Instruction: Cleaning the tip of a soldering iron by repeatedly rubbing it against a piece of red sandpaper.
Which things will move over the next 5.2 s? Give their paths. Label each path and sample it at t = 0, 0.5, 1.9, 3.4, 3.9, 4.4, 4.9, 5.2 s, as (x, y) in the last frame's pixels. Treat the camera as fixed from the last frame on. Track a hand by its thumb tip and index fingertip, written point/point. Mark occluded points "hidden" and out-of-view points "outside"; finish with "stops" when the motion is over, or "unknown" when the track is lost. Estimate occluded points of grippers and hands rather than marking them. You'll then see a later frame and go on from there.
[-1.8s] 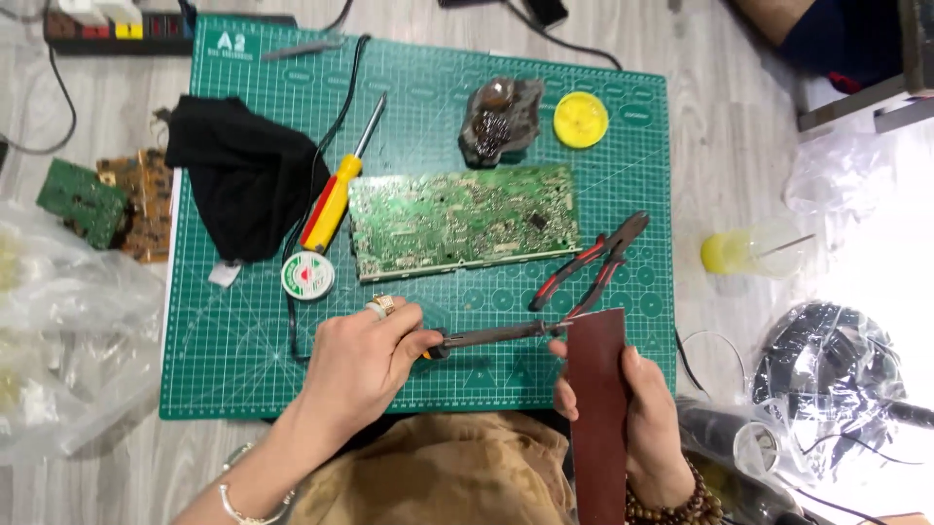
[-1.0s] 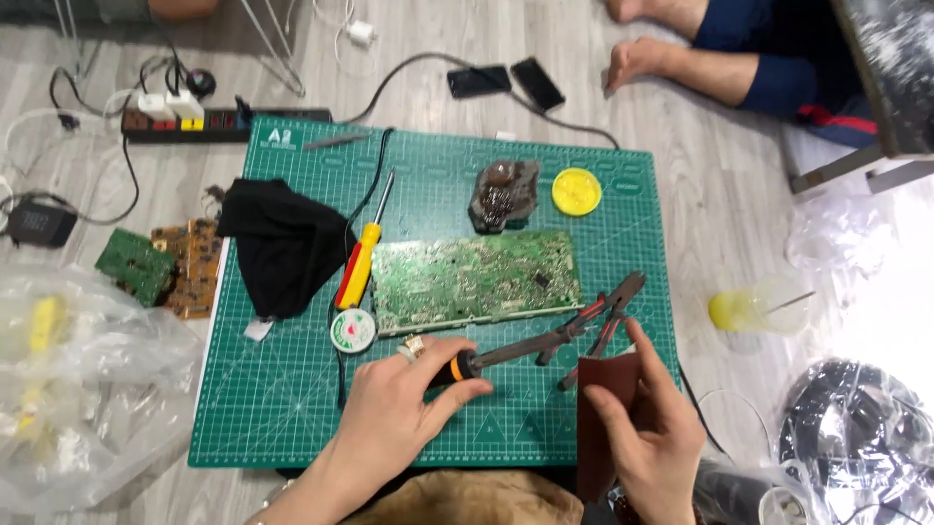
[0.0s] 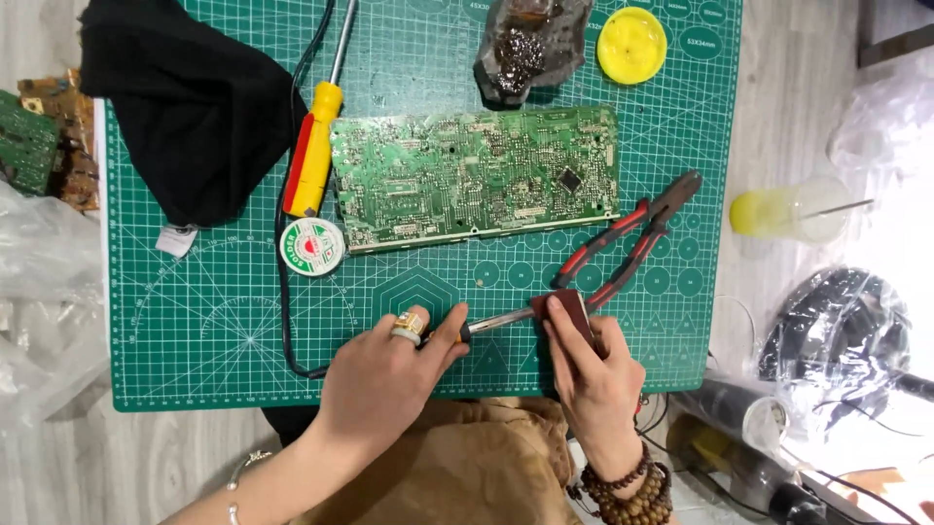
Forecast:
soldering iron with black and orange handle: (464, 332) (466, 332) (464, 335) (458, 338) (446, 340) (443, 334) stops
strip of red sandpaper: (575, 350) (565, 340) (549, 334) (523, 324) (580, 361) (558, 340) (550, 347) (553, 350)
left hand: (457, 342)/(457, 302) (459, 347)/(457, 307) (464, 351)/(461, 311) (456, 350)/(456, 314) (446, 349)/(457, 313) (433, 363)/(460, 317) stops
right hand: (552, 329)/(553, 299) (544, 323)/(548, 296) (527, 310)/(526, 291) (501, 316)/(502, 296) (556, 354)/(601, 305) (526, 340)/(538, 308) (508, 342)/(497, 309) (502, 337)/(489, 304)

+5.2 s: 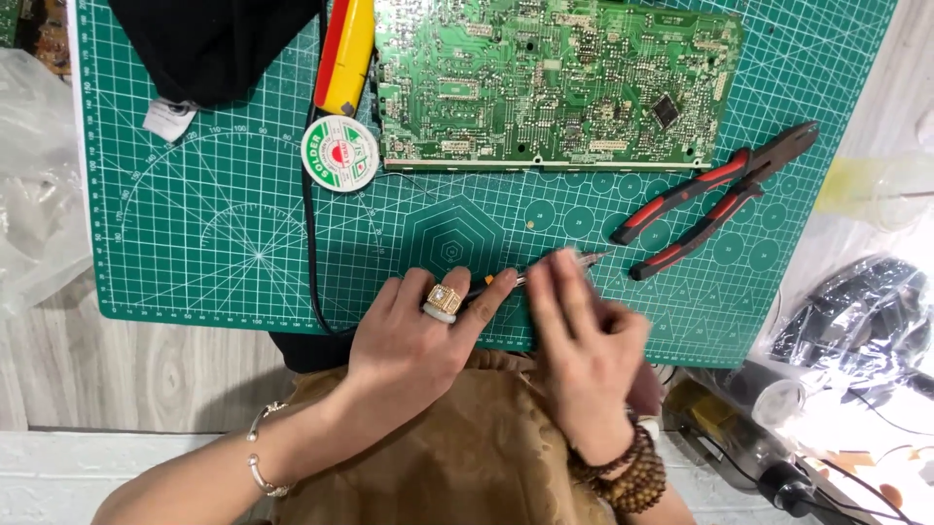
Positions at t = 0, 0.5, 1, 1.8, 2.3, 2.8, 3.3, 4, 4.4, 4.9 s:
strip of red sandpaper: (604, 328) (604, 322) (618, 320) (648, 314) (642, 318) (654, 318) (636, 313) (634, 318) (641, 313) (645, 317)
left hand: (455, 314)/(507, 263) (459, 312)/(505, 260) (450, 315)/(510, 258) (451, 297)/(507, 269) (446, 303)/(504, 275) (449, 304)/(501, 276) (450, 303)/(501, 278) stops
right hand: (542, 301)/(536, 262) (540, 312)/(537, 261) (547, 310)/(536, 270) (562, 323)/(534, 289) (553, 328)/(522, 291) (575, 330)/(545, 292) (546, 326)/(519, 288) (548, 321)/(520, 292) (543, 329)/(524, 285) (546, 343)/(533, 294)

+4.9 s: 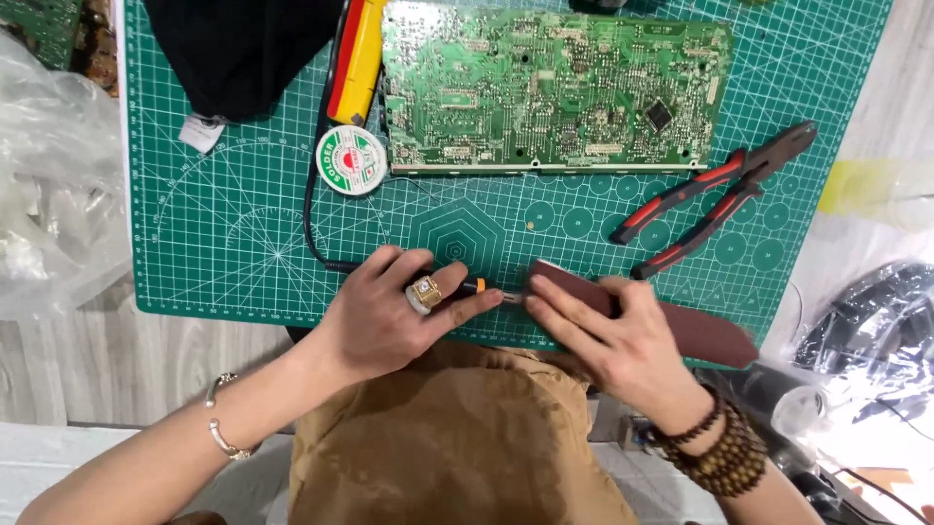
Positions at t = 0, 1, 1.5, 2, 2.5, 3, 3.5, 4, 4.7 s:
soldering iron with black and orange handle: (474, 287) (478, 286) (474, 284) (474, 280) (487, 280) (505, 265) (513, 239) (617, 241) (574, 262)
strip of red sandpaper: (642, 315) (632, 308) (640, 305) (649, 305) (669, 317) (719, 328) (691, 307) (681, 287) (693, 295)
left hand: (454, 303)/(501, 281) (461, 300)/(501, 281) (479, 285)/(501, 261) (482, 280)/(500, 258) (497, 292)/(514, 252) (511, 275)/(523, 230) (531, 255)/(528, 217) (631, 273)/(664, 140) (580, 286)/(610, 193)
right hand: (546, 341)/(532, 293) (536, 333)/(521, 285) (549, 315)/(535, 278) (556, 319)/(541, 282) (604, 308)/(607, 278) (696, 306)/(759, 247) (692, 298)/(738, 243) (657, 287)/(705, 232) (660, 294)/(728, 233)

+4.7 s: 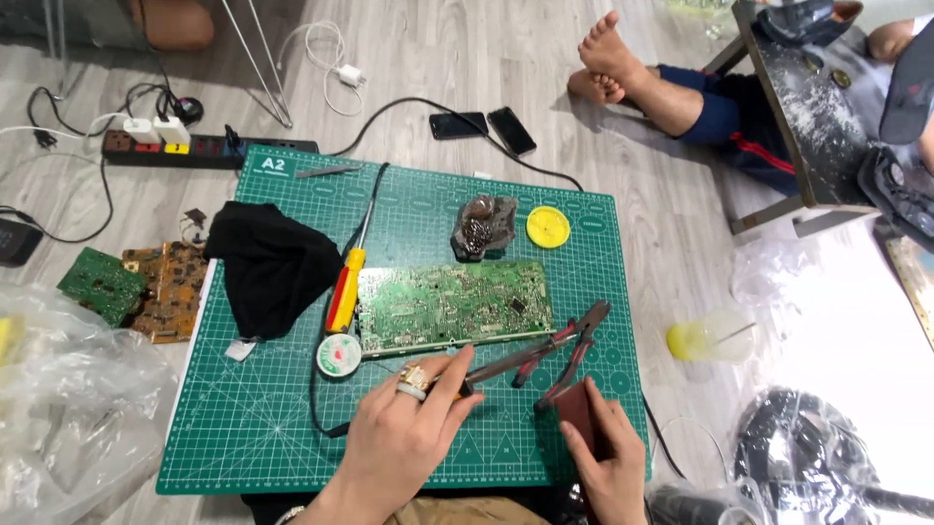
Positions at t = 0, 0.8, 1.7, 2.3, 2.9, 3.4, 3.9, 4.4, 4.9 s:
soldering iron with black and orange handle: (466, 384) (461, 423) (466, 431) (469, 432) (473, 429) stops
strip of red sandpaper: (581, 426) (573, 438) (569, 469) (538, 446) (528, 449) (543, 448) (550, 446) (569, 459) (584, 455)
left hand: (475, 399)/(468, 350) (472, 439)/(475, 409) (476, 441)/(481, 405) (481, 441)/(479, 413) stops
right hand: (562, 430)/(584, 381) (560, 434)/(578, 387) (553, 475)/(550, 428) (526, 448)/(524, 415) (523, 459)/(516, 418) (540, 451)/(530, 410) (537, 446)/(526, 405) (545, 453)/(526, 410) (544, 454)/(522, 416)

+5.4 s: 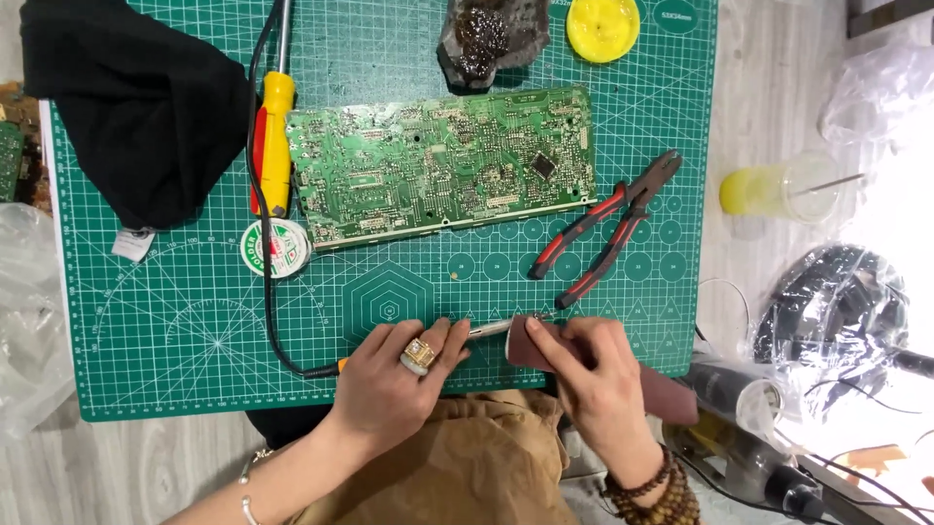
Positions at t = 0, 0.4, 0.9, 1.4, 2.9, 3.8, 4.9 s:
soldering iron with black and orange handle: (454, 338) (451, 336) (454, 337) (453, 337) (457, 322) (451, 321) (388, 324)
strip of red sandpaper: (598, 367) (608, 371) (590, 372) (564, 367) (562, 387) (540, 387) (505, 444)
left hand: (463, 352)/(464, 318) (450, 347)/(459, 324) (451, 347)/(459, 330) (451, 346)/(458, 331) (448, 337)/(447, 300) (442, 334)/(439, 298) (396, 333)/(379, 294)
right hand: (550, 355)/(529, 321) (565, 361)/(557, 330) (539, 354)/(536, 335) (532, 361)/(526, 330) (545, 344)/(597, 279) (516, 325)/(510, 285) (466, 434)/(482, 342)

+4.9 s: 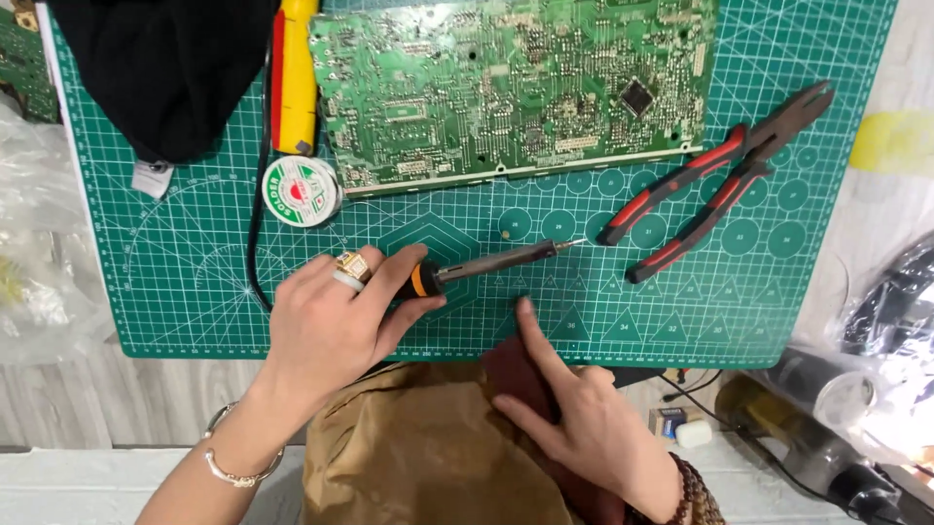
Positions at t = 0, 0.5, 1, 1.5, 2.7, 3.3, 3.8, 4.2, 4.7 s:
soldering iron with black and orange handle: (428, 279) (421, 274) outside outside outside outside (486, 494) (461, 462) (490, 446)
strip of red sandpaper: (547, 420) (593, 419) outside outside outside (607, 493) (665, 491) (564, 467) (615, 420)
left hand: (437, 289)/(419, 244) (425, 292)/(418, 233) outside/(489, 515) outside outside/(501, 510) outside/(497, 509) outside/(510, 474) (473, 494)/(490, 434) (486, 473)/(484, 425)
right hand: (505, 402)/(533, 304) (572, 398)/(582, 311) (778, 520)/(844, 524) outside (613, 522)/outside (605, 491)/(565, 484) (666, 483)/(639, 473) (551, 466)/(524, 446) (619, 426)/(592, 398)

